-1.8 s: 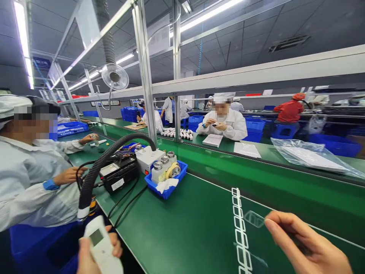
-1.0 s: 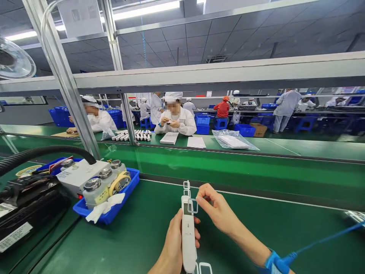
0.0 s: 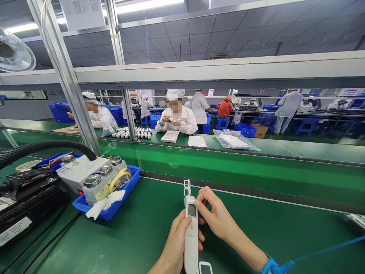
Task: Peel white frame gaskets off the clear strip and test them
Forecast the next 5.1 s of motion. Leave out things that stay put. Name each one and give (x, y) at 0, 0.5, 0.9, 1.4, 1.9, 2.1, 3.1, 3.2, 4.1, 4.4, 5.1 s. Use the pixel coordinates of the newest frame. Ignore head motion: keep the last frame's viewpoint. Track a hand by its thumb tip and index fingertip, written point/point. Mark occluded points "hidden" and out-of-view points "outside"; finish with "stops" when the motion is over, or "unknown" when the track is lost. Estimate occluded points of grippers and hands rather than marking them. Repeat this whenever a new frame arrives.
clear strip of white frame gaskets: (199, 257) (199, 257) (199, 257) (199, 257) (199, 257) (199, 257) (186, 215) (186, 213) (192, 229) (190, 230) (189, 225)
white handheld thermometer: (192, 234) (191, 233) (195, 237) (192, 221) (218, 163) (214, 163) (201, 162) (201, 162) hidden hidden hidden
white frame gasket: (192, 209) (192, 208) (199, 216) (203, 212) hidden hidden hidden hidden hidden hidden hidden
white frame gasket: hidden hidden hidden hidden hidden hidden hidden hidden (201, 252) (198, 238) (195, 227)
left hand: (195, 210)/(200, 216) (193, 211)/(200, 219) (201, 217)/(205, 226) (186, 203)/(190, 209) (176, 194)/(178, 194) (182, 206)/(183, 199) (196, 232)/(192, 203) (196, 230)/(192, 202) (200, 234)/(191, 202) (196, 220)/(186, 197) (195, 223)/(176, 189)
right hand: (198, 198)/(201, 208) (201, 198)/(197, 206) (199, 202)/(196, 204) (211, 217)/(206, 209) (219, 164)/(224, 164) (210, 171)/(211, 168) (194, 187)/(192, 178) (195, 187)/(192, 181) (202, 190)/(201, 186) (202, 193)/(201, 189) (199, 218)/(199, 220)

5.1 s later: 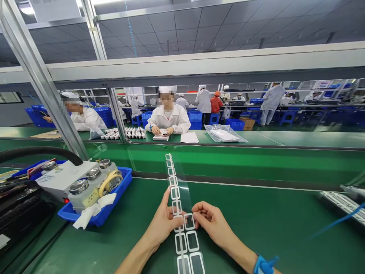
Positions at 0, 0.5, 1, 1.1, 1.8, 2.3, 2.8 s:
clear strip of white frame gaskets: (181, 221) (179, 221) (181, 221) (182, 222) (189, 225) (193, 227) (188, 224)
white frame gasket: (189, 221) (189, 224) (188, 228) (188, 228) (208, 175) (203, 173) (202, 173)
left hand: (188, 217)/(170, 187) (187, 220)/(171, 188) (186, 216)/(175, 190) (187, 216)/(176, 191) (191, 215)/(184, 206) (195, 223)/(191, 215) (186, 192)/(182, 186)
right hand: (192, 212)/(193, 214) (192, 214)/(194, 221) (191, 216)/(195, 224) (191, 215)/(196, 225) (211, 186)/(212, 179) (202, 197)/(204, 178) (200, 200)/(203, 179)

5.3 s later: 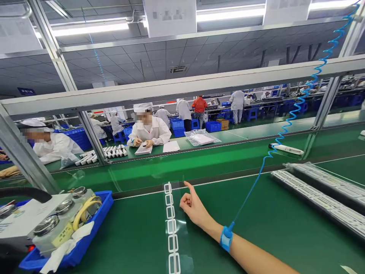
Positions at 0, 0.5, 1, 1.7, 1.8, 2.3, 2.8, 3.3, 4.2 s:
clear strip of white frame gaskets: (173, 228) (173, 228) (173, 228) (172, 228) (173, 229) (173, 231) (173, 232) (173, 233) (170, 217)
white frame gasket: (184, 179) (183, 179) (184, 179) (180, 182) (180, 182) (181, 182) (181, 182) (182, 181) (228, 154)
right hand: (181, 202)/(183, 182) (181, 203)/(182, 182) (179, 202)/(183, 182) (178, 204)/(181, 185) (178, 203)/(182, 185) (179, 202)/(182, 186) (179, 202)/(182, 185) (180, 201)/(183, 185) (226, 163)/(227, 158)

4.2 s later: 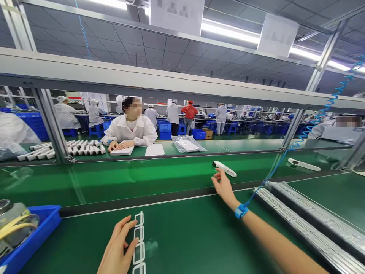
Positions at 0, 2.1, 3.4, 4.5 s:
clear strip of white frame gaskets: (140, 245) outside stops
white frame gasket: (216, 166) (115, 260) (117, 246) (117, 244)
right hand: (212, 176)/(214, 170) (118, 259)/(129, 253) (124, 226)/(129, 238) (128, 233)/(122, 237)

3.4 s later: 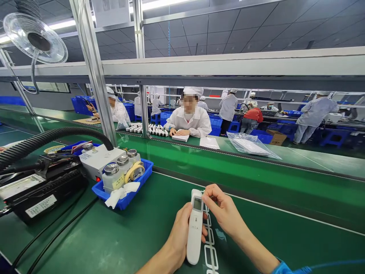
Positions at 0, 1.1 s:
left hand: (194, 197)/(203, 212) (199, 205)/(205, 211)
right hand: (203, 192)/(206, 202) (207, 199)/(201, 199)

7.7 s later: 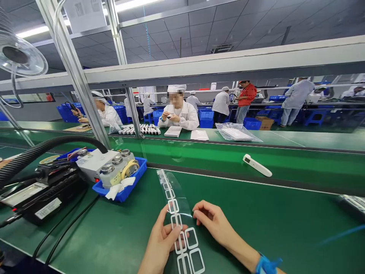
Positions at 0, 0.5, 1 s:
left hand: (181, 221)/(169, 204) (183, 226)/(163, 202) (181, 229)/(163, 203)
right hand: (194, 209)/(195, 215) (194, 229)/(194, 236) (192, 231)/(196, 241)

